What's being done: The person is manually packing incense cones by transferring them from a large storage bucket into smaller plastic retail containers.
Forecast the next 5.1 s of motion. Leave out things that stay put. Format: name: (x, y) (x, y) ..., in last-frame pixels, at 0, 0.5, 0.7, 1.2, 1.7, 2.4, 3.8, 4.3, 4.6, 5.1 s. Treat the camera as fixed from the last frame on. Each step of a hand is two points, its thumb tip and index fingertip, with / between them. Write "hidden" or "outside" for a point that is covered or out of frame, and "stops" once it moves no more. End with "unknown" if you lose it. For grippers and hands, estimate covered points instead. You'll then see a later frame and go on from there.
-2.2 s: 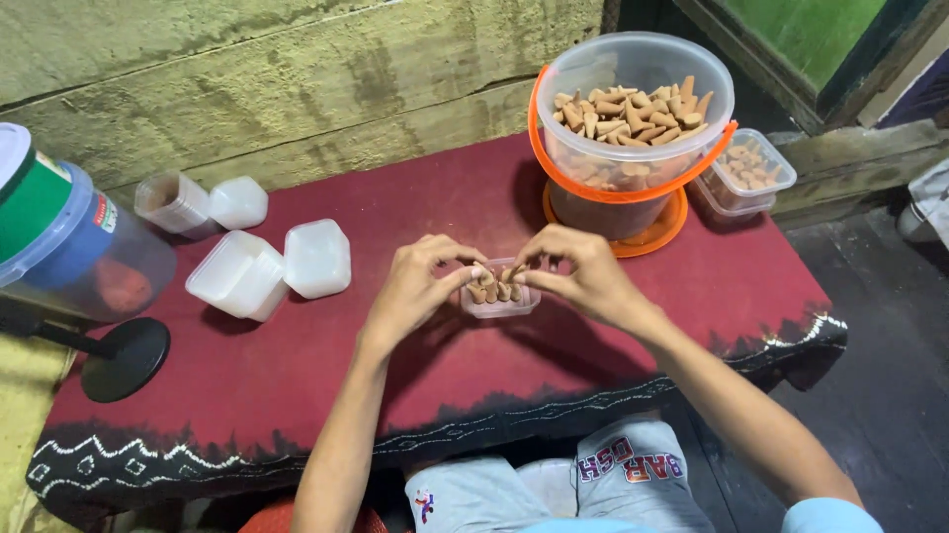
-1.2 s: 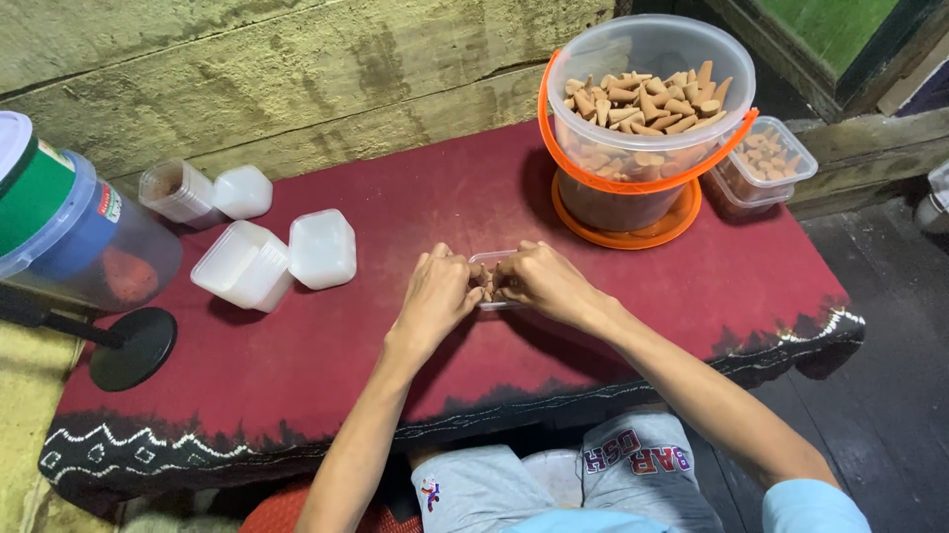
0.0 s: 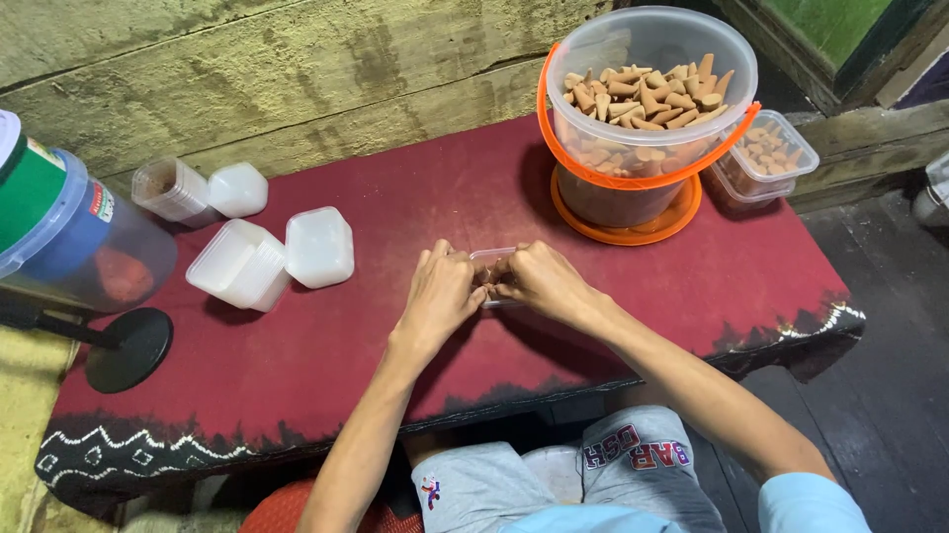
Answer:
small clear plastic container: (494, 278) (494, 278) (496, 278) (494, 278) (497, 280) (519, 279) stops
left hand: (484, 292)/(478, 288) (483, 292)/(473, 285) (481, 293)/(471, 283) (479, 292)/(466, 284) (476, 293)/(470, 287) (481, 260)/(475, 264) (654, 98)/(655, 80) (633, 75)/(637, 70) (627, 72)/(630, 69) (631, 66)/(633, 58)
right hand: (497, 295)/(498, 287) (496, 294)/(498, 289) (497, 294)/(499, 289) (499, 295)/(501, 293) (500, 280)/(498, 278) (529, 258)/(525, 256) (710, 56)/(714, 60) (724, 39)/(705, 34) (726, 69)/(728, 76) (723, 65)/(715, 70)

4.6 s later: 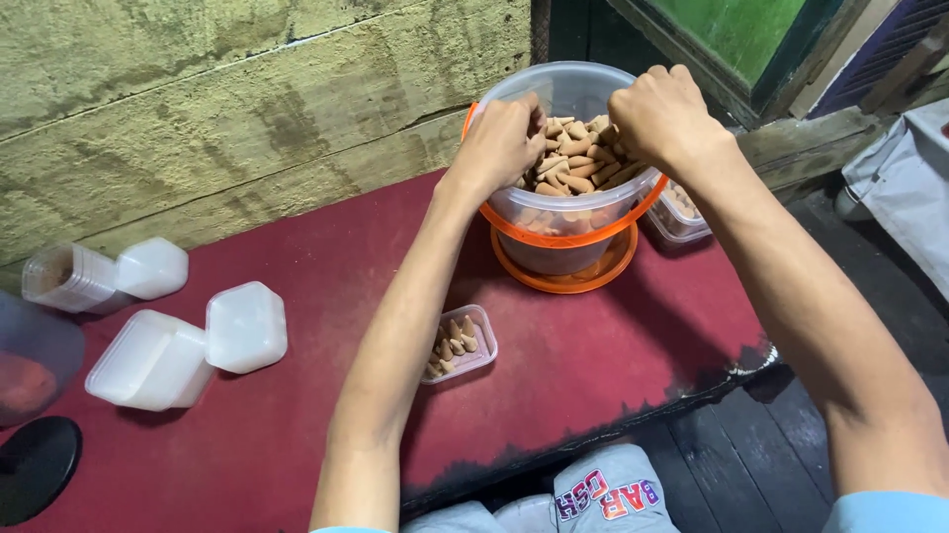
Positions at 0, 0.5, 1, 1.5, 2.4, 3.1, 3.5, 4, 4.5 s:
tan incense cone: hidden hidden hidden hidden hidden (555, 117) (540, 151) (462, 311) (434, 365)
tan incense cone: hidden hidden hidden hidden hidden (601, 125) (578, 138) (499, 306) (464, 362)
left hand: (537, 135)/(540, 132) (540, 129)/(541, 121) (541, 127)/(542, 121) (537, 129)/(542, 124) (540, 126)/(542, 119) (548, 111)/(552, 100) (532, 154)/(525, 139) (463, 311)/(454, 286) (434, 376)/(438, 365)
right hand: (635, 123)/(638, 128) (630, 122)/(624, 124) (622, 120)/(613, 105) (631, 125)/(645, 140) (618, 118)/(601, 102) (597, 140)/(596, 123) (581, 158)/(579, 115) (493, 301)/(468, 272) (466, 360)/(463, 352)

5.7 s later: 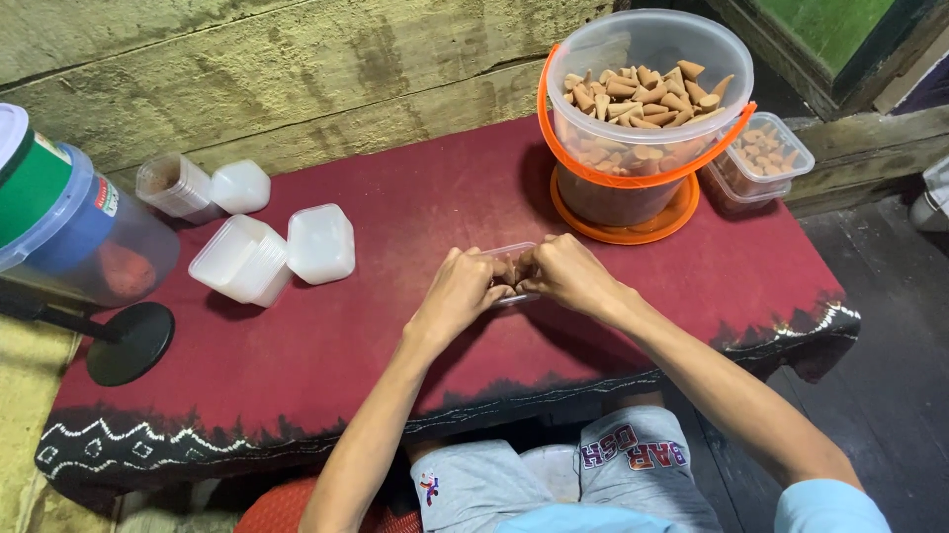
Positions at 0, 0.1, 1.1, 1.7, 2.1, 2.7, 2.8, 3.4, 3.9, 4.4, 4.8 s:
left hand: (505, 295)/(502, 291) (501, 294)/(500, 286) (477, 297)/(467, 285) (482, 298)/(467, 284) (482, 297)/(468, 286) (473, 287)/(463, 284) (472, 278)/(466, 276) (496, 174)/(503, 170) (613, 43)/(621, 40) (632, 82)/(639, 75) (633, 62)/(653, 51)
right hand: (526, 288)/(527, 286) (526, 286)/(526, 284) (511, 291)/(521, 289) (507, 296)/(521, 288) (511, 293)/(520, 287) (520, 277)/(524, 273) (527, 271)/(532, 268) (642, 147)/(638, 144) (723, 62)/(691, 48) (697, 63)/(697, 64) (681, 72)/(678, 54)

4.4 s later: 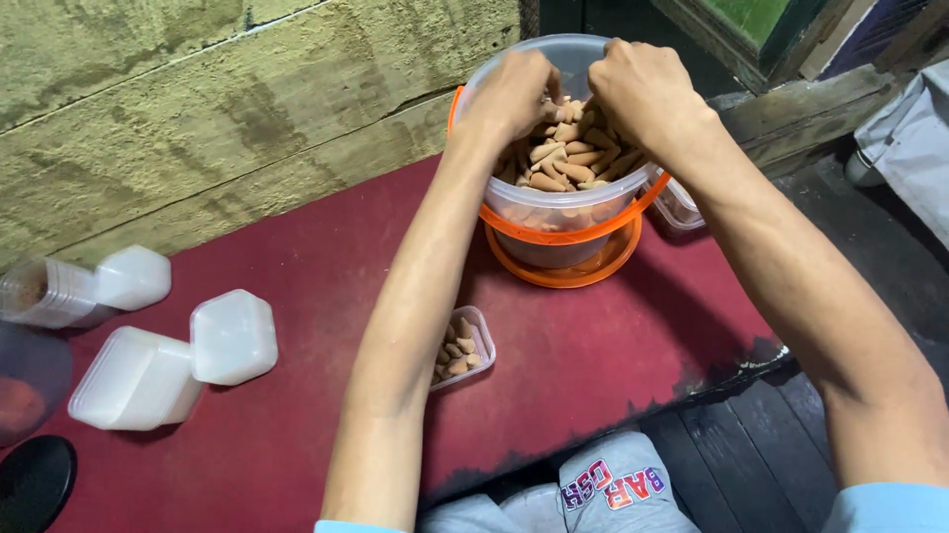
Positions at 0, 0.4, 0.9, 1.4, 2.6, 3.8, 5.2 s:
tan incense cone: hidden (531, 109) (484, 178) (391, 327) (415, 354) hidden hidden
tan incense cone: hidden hidden (546, 167) (437, 329) (430, 348) hidden hidden
left hand: (547, 115)/(553, 107) (542, 99)/(562, 84) (480, 190)/(482, 151) (400, 338)/(397, 307) (416, 361)/(411, 347) (401, 373)/(397, 370) (393, 383)/(406, 363)
right hand: (614, 87)/(614, 87) (597, 103)/(591, 83) (545, 193)/(546, 159) (436, 340)/(424, 316) (437, 349)/(435, 336) (431, 355)/(435, 349) (432, 361)/(428, 354)

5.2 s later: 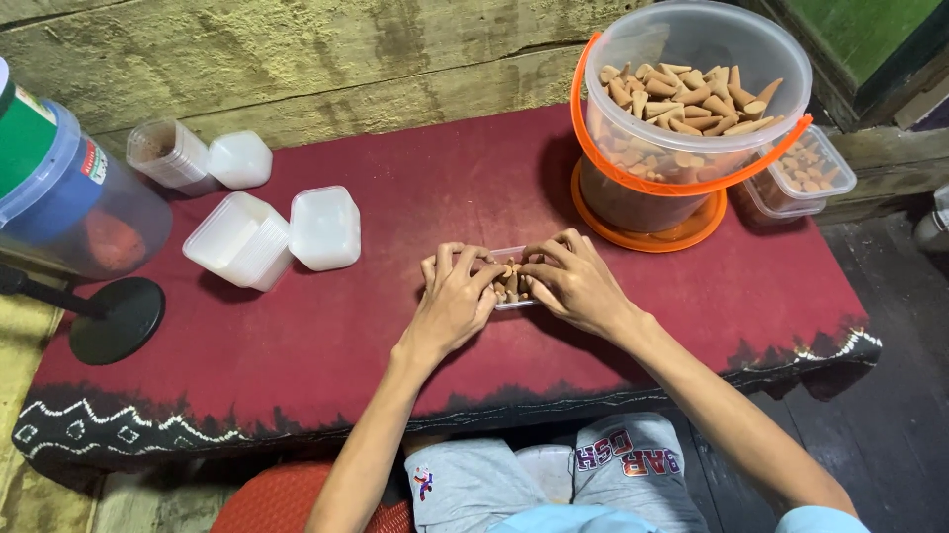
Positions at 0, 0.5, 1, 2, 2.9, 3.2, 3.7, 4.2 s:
right hand: (526, 278)/(521, 273) (526, 277)/(520, 272) (533, 273)/(526, 268) (540, 269)/(537, 267) (539, 255)/(541, 249) (533, 259)/(544, 257) (528, 257)/(542, 255) (533, 251)/(542, 247)

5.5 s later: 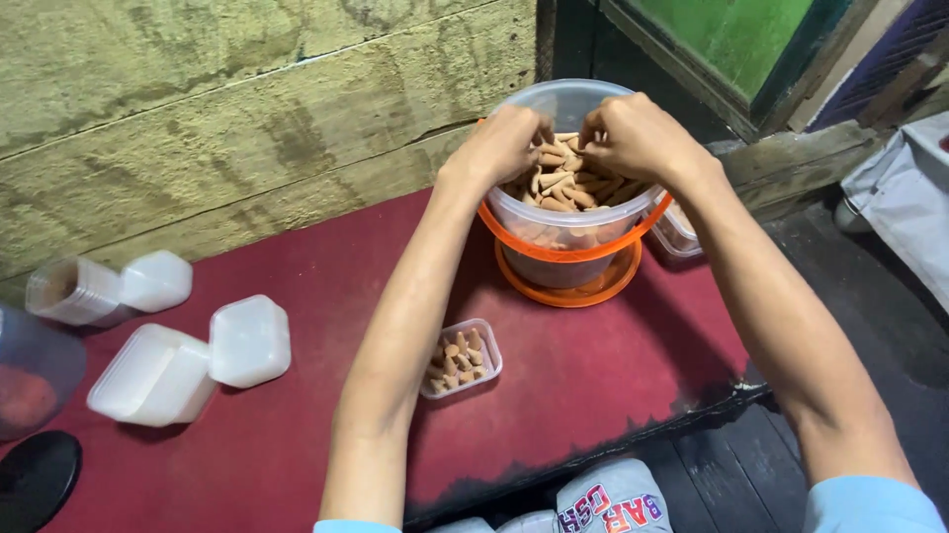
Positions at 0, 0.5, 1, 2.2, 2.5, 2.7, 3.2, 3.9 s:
tan incense cone: hidden hidden (541, 123) (523, 99) (466, 175) (452, 283) (446, 348) hidden
tan incense cone: hidden hidden (578, 127) (595, 121) (599, 94) (556, 180) (473, 344) hidden
left hand: (535, 155)/(546, 149) (518, 158)/(531, 157) (528, 127)/(537, 122) (516, 110)/(516, 85) (460, 171)/(458, 157) (450, 286)/(450, 260) (448, 361)/(451, 335) (462, 361)/(453, 354)
right hand: (593, 148)/(589, 150) (586, 162)/(586, 155) (586, 127)/(581, 122) (583, 131)/(580, 116) (602, 90)/(603, 87) (602, 188)/(579, 164) (477, 351)/(468, 334) (479, 352)/(489, 348)

